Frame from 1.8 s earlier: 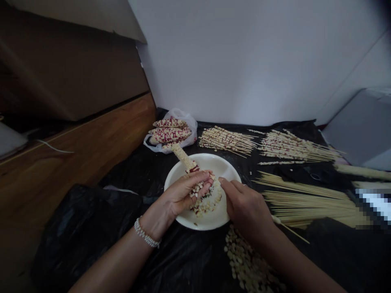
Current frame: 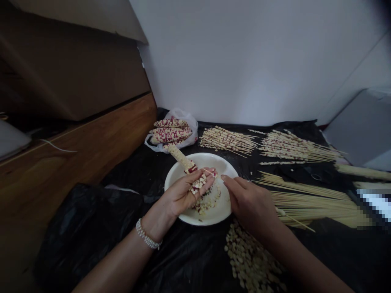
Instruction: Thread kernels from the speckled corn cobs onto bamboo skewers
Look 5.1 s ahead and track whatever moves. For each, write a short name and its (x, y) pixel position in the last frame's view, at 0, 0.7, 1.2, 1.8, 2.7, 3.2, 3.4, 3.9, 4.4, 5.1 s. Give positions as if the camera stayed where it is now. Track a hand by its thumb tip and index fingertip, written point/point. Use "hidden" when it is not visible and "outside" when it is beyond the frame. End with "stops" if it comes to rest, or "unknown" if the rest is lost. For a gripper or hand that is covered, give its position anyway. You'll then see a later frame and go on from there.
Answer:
left hand: (203, 173)/(207, 167) (202, 173)/(201, 165) (200, 169)/(202, 165) (203, 171)/(204, 166) (201, 188)/(206, 165) (200, 172)/(202, 166) (200, 171)/(202, 167) (202, 173)/(202, 166) stops

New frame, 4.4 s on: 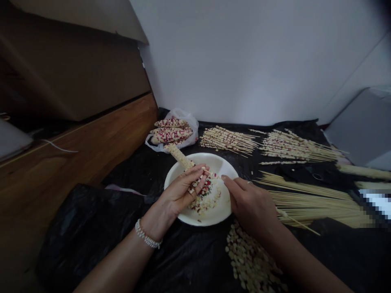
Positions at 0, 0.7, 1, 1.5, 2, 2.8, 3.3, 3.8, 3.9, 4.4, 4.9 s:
left hand: (203, 173)/(202, 166) (204, 172)/(203, 164) (203, 171)/(204, 166) (207, 175)/(209, 171) (204, 186)/(207, 166) (204, 179)/(205, 166) (201, 171)/(201, 166) stops

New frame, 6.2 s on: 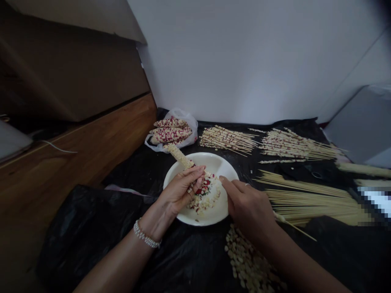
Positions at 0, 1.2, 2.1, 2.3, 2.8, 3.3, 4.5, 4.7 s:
handful of corn kernels: (192, 186) (198, 181) (196, 180) (200, 178) (196, 182) (195, 182) stops
left hand: (202, 173)/(204, 167) (200, 171)/(203, 167) (193, 165)/(202, 164) (200, 182)/(203, 165) (201, 174)/(201, 165) (201, 178)/(202, 166) (199, 171)/(198, 164) (198, 172)/(197, 164)

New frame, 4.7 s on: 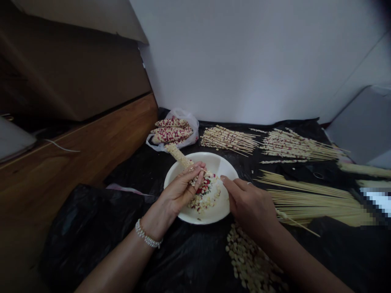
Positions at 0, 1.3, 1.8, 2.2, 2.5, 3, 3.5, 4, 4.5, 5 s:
handful of corn kernels: (194, 181) (194, 184) (196, 185) (198, 181) (202, 179) (200, 178) (201, 178) (197, 181) stops
left hand: (199, 171)/(199, 163) (201, 170)/(200, 166) (204, 172)/(203, 169) (202, 170)/(205, 167) (203, 189)/(209, 165) (201, 171)/(207, 167) (205, 179)/(207, 166) (203, 174)/(202, 167) (203, 173)/(200, 163) (202, 173)/(200, 162)

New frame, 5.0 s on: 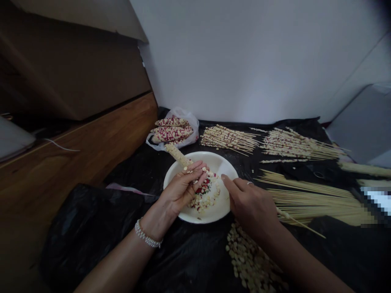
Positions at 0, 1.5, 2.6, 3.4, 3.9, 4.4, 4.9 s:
left hand: (202, 172)/(200, 162) (206, 175)/(204, 163) (204, 171)/(203, 166) (201, 170)/(204, 164) (202, 171)/(204, 164) (203, 169)/(204, 165) (204, 172)/(206, 168)

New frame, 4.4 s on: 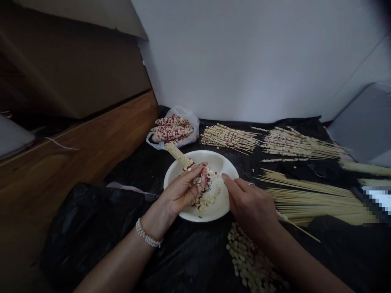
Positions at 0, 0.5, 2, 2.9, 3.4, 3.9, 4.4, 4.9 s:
bamboo skewer threaded with kernels: (279, 215) (277, 216) (225, 214) (225, 195) (240, 195) (234, 169) (246, 179) (245, 179)
white bowl: (202, 186) (202, 186) (202, 186) (202, 186) (202, 186) (202, 186) (211, 191) (210, 193)
left hand: (203, 168)/(204, 164) (205, 170)/(207, 167) (190, 156)/(194, 161) (202, 160)/(211, 169) (215, 162)/(219, 176) (199, 170)/(201, 167) (199, 171)/(210, 166) (203, 169)/(211, 166)
right hand: (231, 189)/(224, 175) (231, 189)/(223, 176) (229, 230)/(222, 226) (226, 200)/(222, 208) (243, 202)/(237, 187) (232, 173)/(233, 166) (244, 184)/(242, 174) (244, 182)/(242, 171)

